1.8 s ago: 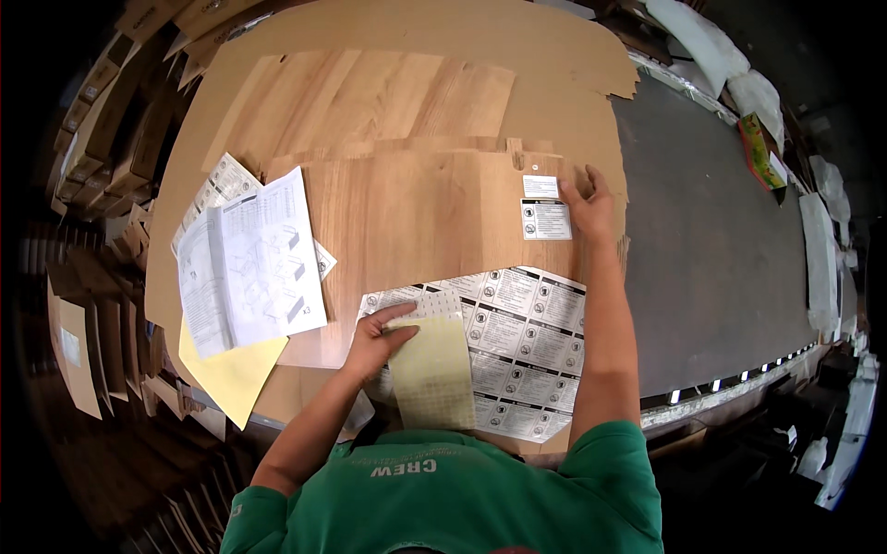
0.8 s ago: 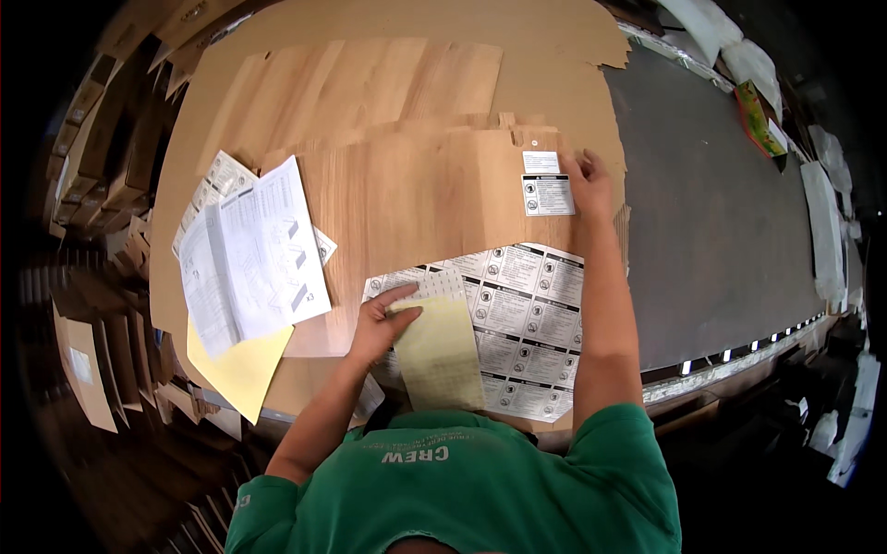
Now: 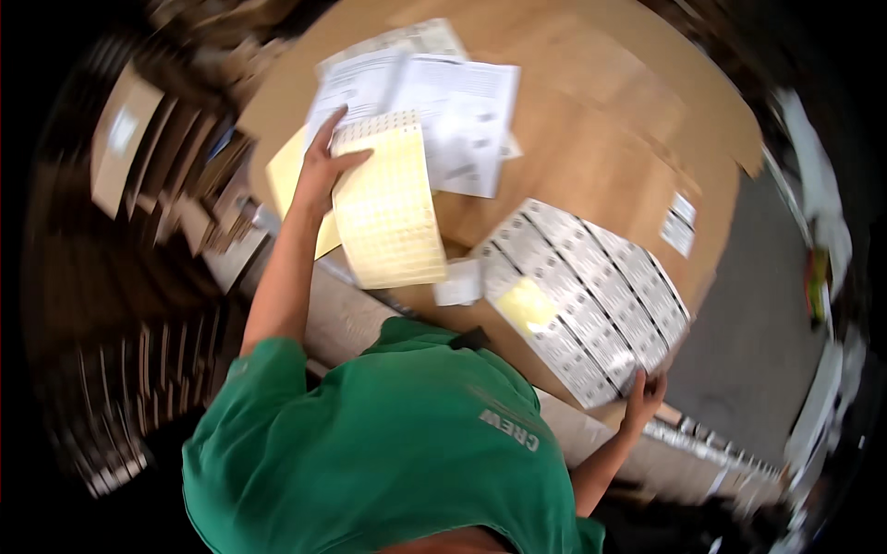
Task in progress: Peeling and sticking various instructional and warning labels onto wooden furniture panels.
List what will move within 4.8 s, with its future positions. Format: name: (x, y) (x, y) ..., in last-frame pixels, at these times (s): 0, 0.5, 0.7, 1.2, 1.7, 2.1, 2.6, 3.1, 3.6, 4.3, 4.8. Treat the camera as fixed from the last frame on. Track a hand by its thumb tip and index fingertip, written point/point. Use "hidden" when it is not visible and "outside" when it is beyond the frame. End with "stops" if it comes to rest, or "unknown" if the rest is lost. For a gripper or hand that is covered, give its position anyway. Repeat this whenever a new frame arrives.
yellow sheet of small letter stickers: (385, 201) (370, 165) (378, 164) (339, 149) (339, 149) hidden hidden hidden hidden hidden hidden
large sheet of warning labels: (582, 298) (583, 281) (596, 288) (738, 280) (393, 133) (384, 160) (397, 154) stops
roll of white labels: (457, 283) (457, 283) (457, 283) (457, 283) (457, 283) (448, 281) (455, 297) (449, 277) (442, 281) (445, 263) (524, 293)
notched wooden panel: (561, 173) (561, 173) (561, 173) (561, 173) (561, 173) (561, 173) (561, 173) (536, 181) (535, 221) (622, 275) (636, 283)
left hand: (374, 153)/(359, 115) (349, 119)/(337, 114) (356, 124)/(343, 116) (373, 146)/(388, 145) (286, 102)/(325, 76) (326, 184)/(336, 184) (454, 290)/(462, 271) (454, 270)/(459, 253) (455, 271)/(461, 256) (461, 247)/(461, 230) (544, 289)/(550, 270)
right hand: (643, 371)/(661, 373) (635, 355)/(663, 353) (656, 368)/(667, 364) (834, 363)/(854, 333) unknown

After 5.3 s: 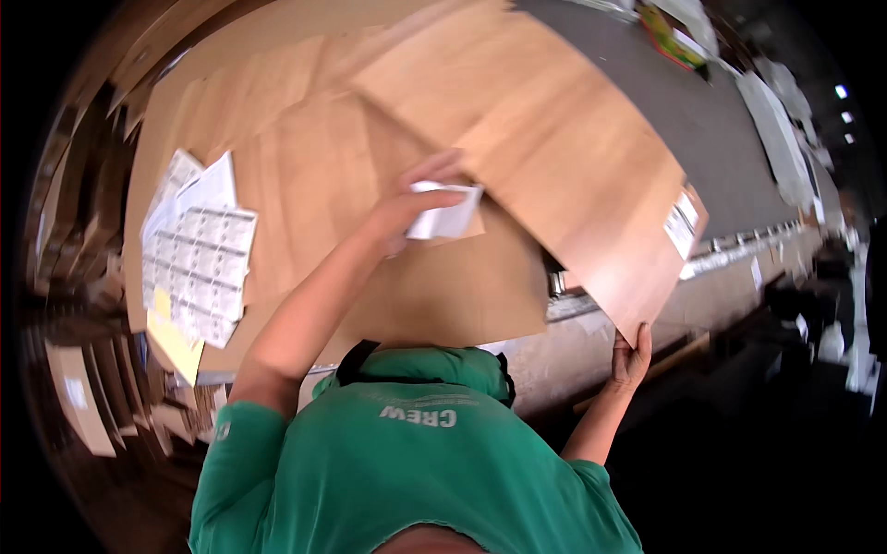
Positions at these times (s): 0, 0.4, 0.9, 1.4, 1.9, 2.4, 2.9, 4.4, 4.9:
roll of white labels: (443, 211) (365, 242) (342, 250) (345, 292) (357, 261) (357, 279) (362, 264) (366, 280) (369, 277)
notched wooden panel: (547, 138) (590, 155) (575, 133) stops
left hand: (455, 199)/(457, 164) (379, 233)/(377, 209) (351, 233)/(353, 207) (352, 263)/(381, 246) (355, 279)/(356, 239) (369, 269)/(370, 234) (333, 228)/(358, 234) (343, 247)/(351, 241) (345, 245)/(354, 238)
right hand: (647, 326)/(642, 310) (619, 301)/(615, 320) (380, 275)/(385, 217) (372, 277)/(357, 250) (378, 246)/(376, 236) (375, 252)/(370, 239) (376, 212)/(374, 206) (431, 105)/(441, 95) (450, 99)/(458, 96)

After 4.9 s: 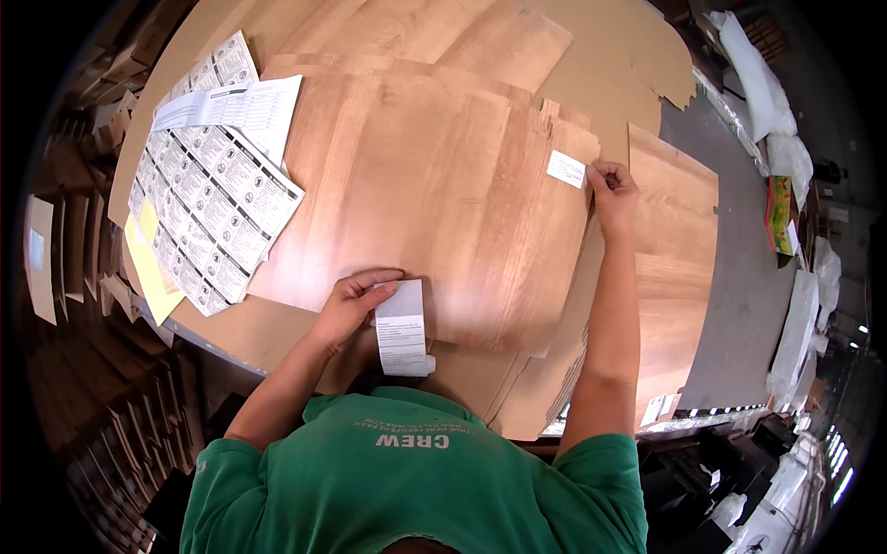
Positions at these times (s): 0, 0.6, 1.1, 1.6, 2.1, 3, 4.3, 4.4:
large sheet of warning labels: (215, 212) (215, 212) (215, 212) (202, 205) (243, 276) (282, 344) (211, 296) (196, 294)
roll of white labels: (402, 331) (413, 332) (408, 396) stops
left hand: (391, 285)/(402, 275) (419, 282)/(426, 265) (272, 273)/(257, 258) (191, 256)/(185, 261) (193, 236)/(198, 221) (272, 266)/(313, 230) (61, 274)/(65, 224) (56, 282)/(57, 232)
right hand: (582, 169)/(589, 168) (543, 198)/(553, 169) (433, 305)/(441, 274) (316, 176)/(334, 141) (357, 354)/(350, 337) (453, 230)/(472, 148) (414, 197)/(411, 150) (397, 181)/(392, 138)

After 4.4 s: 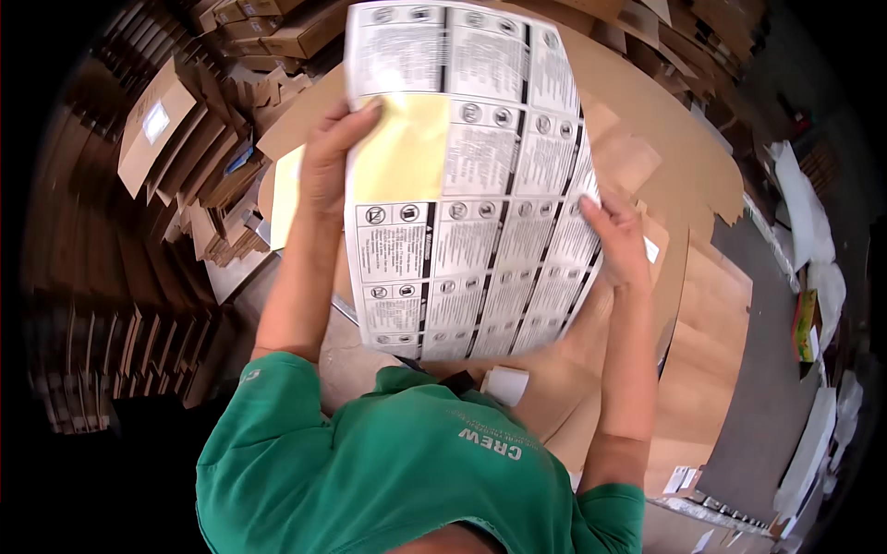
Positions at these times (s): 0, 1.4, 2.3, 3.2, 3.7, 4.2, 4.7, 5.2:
large sheet of warning labels: (468, 197) (525, 255) (523, 264) (532, 261) (529, 247) (522, 244) (528, 252) (517, 239)
single warning label: hidden hidden hidden (459, 292) (464, 285) (454, 283) (450, 281) (439, 273)
left hand: (378, 104)/(391, 85) (456, 195)/(450, 182) (436, 323)/(447, 290) (465, 303)/(475, 270) (466, 274)/(488, 234) (459, 268)/(488, 215) (434, 189)/(486, 228) (431, 210)/(452, 234)
right hand: (584, 206)/(578, 188) (538, 264)/(543, 242) unknown

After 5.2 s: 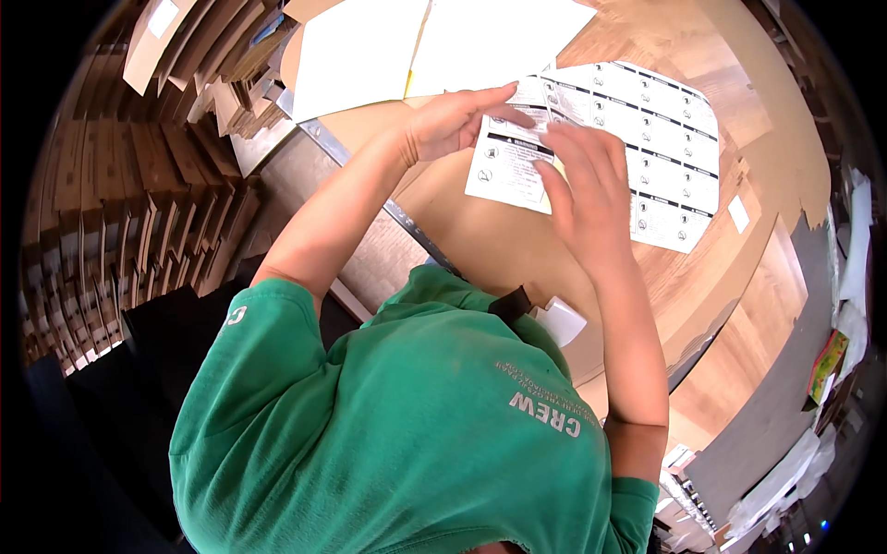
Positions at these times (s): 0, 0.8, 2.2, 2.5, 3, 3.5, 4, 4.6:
large sheet of warning labels: (610, 145) (609, 165) (537, 158) stops
single warning label: (510, 166) (525, 148) (708, 276) (725, 247) (727, 240) (730, 234) (725, 235) (731, 240)
left hand: (512, 82)/(532, 118) (498, 138)/(507, 132) (688, 255)/(686, 248) (712, 223)/(704, 224) (703, 220)/(697, 211) (696, 256)/(719, 229) (691, 264)/(713, 234) (691, 265)/(718, 234)
right hand: (550, 163)/(552, 142) (523, 203)/(514, 188) (708, 288)/(717, 278) (723, 265)/(720, 259) (734, 256)/(725, 259) (731, 251)/(722, 256) (726, 248)/(723, 255) (733, 251)/(724, 255)

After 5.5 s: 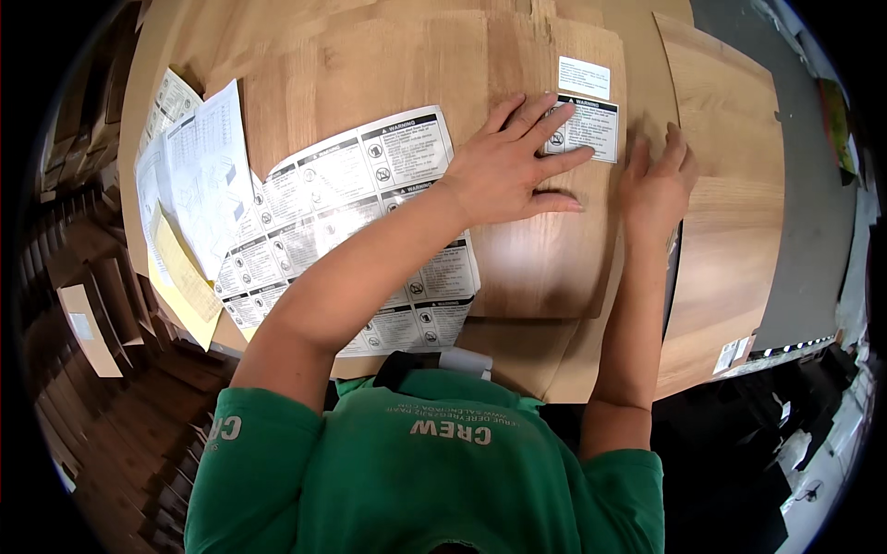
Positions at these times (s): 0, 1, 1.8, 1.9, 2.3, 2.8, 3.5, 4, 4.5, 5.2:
yellow sheet of small letter stickers: (184, 269) (184, 269) (184, 269) (184, 269) (184, 269) (195, 248) (122, 322) (305, 495) (343, 475) (348, 338)
large sheet of warning labels: (346, 233) (330, 262) (300, 321) stops
roll of white labels: (466, 364) (466, 364) (472, 371) (467, 365) (467, 383) stops
left hand: (574, 206)/(586, 147) (269, 338)/(274, 326) (464, 367)/(457, 339) (460, 359)/(456, 329) (236, 298)/(239, 293) (196, 252)/(167, 258) (126, 318)/(84, 295) (308, 492)/(235, 444) (333, 450)/(308, 419) (327, 311)/(321, 274)
right hand: (632, 132)/(664, 124) (500, 326)/(507, 297) (496, 359)/(519, 319) (495, 347)/(515, 307) (527, 296)/(534, 268) (470, 258)/(472, 226) (340, 303)/(321, 244) (383, 464)/(358, 438) (418, 443)/(415, 422) (603, 45)/(602, 46)

